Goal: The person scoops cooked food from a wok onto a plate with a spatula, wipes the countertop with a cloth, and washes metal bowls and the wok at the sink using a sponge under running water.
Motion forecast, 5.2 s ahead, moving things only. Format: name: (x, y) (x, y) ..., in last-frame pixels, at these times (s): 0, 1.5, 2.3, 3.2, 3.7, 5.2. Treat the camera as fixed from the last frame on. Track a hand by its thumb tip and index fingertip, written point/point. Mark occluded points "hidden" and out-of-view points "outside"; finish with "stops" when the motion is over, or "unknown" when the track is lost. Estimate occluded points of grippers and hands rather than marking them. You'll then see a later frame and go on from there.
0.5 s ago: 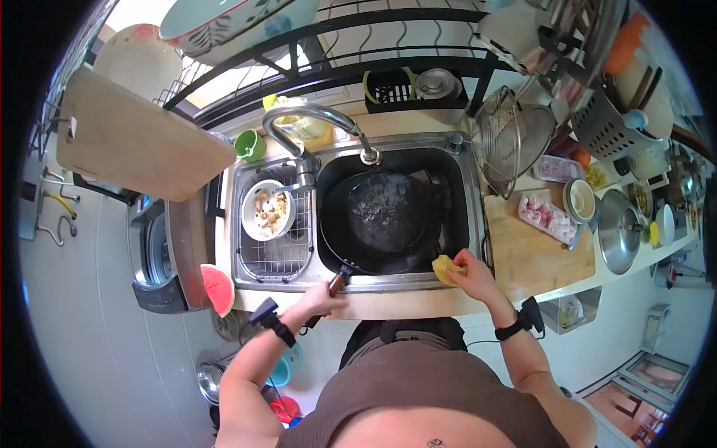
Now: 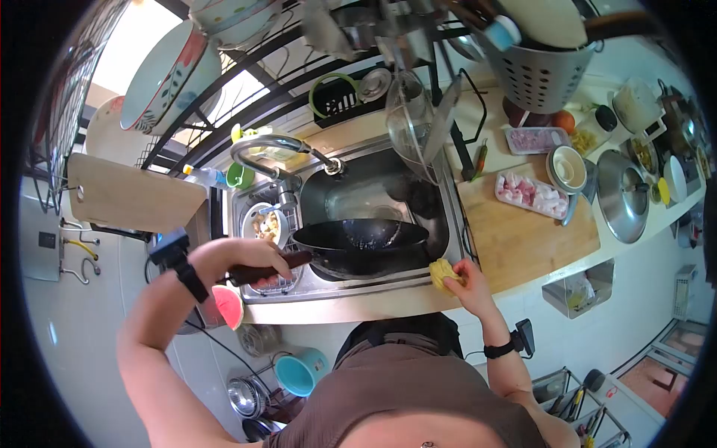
black wok with wooden handle: (361, 245) (372, 277) (635, 313) (693, 243) (704, 220) (694, 131)
yellow cloth: (444, 273) (480, 355) (633, 396) (693, 329) hidden (689, 124)
left hand: (292, 278)/(285, 276) (275, 361)/(281, 346) (577, 418)/(584, 396) unknown
right hand: (447, 280)/(455, 271) (476, 364)/(494, 345) (632, 399)/(642, 389) unknown

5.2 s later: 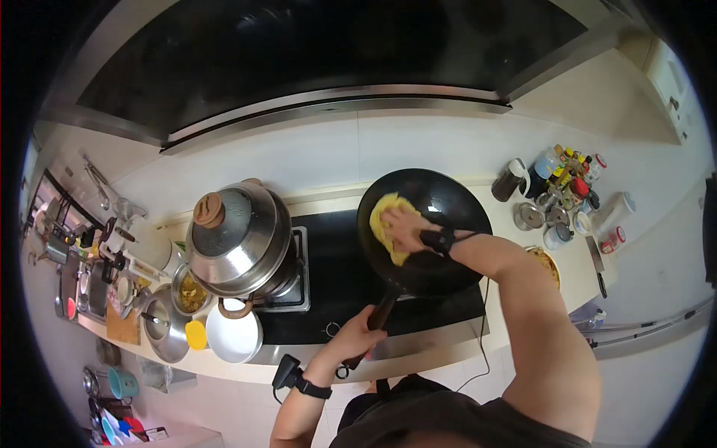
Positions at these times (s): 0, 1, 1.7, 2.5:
yellow cloth: (391, 224) (468, 327) (463, 322) (247, 385)
left hand: (388, 335)/(386, 315) (384, 339)/(381, 336) (383, 446)/outside outside
right hand: (398, 244)/(390, 233) (465, 323)/(457, 319) (472, 333)/(468, 320) (252, 391)/(246, 385)

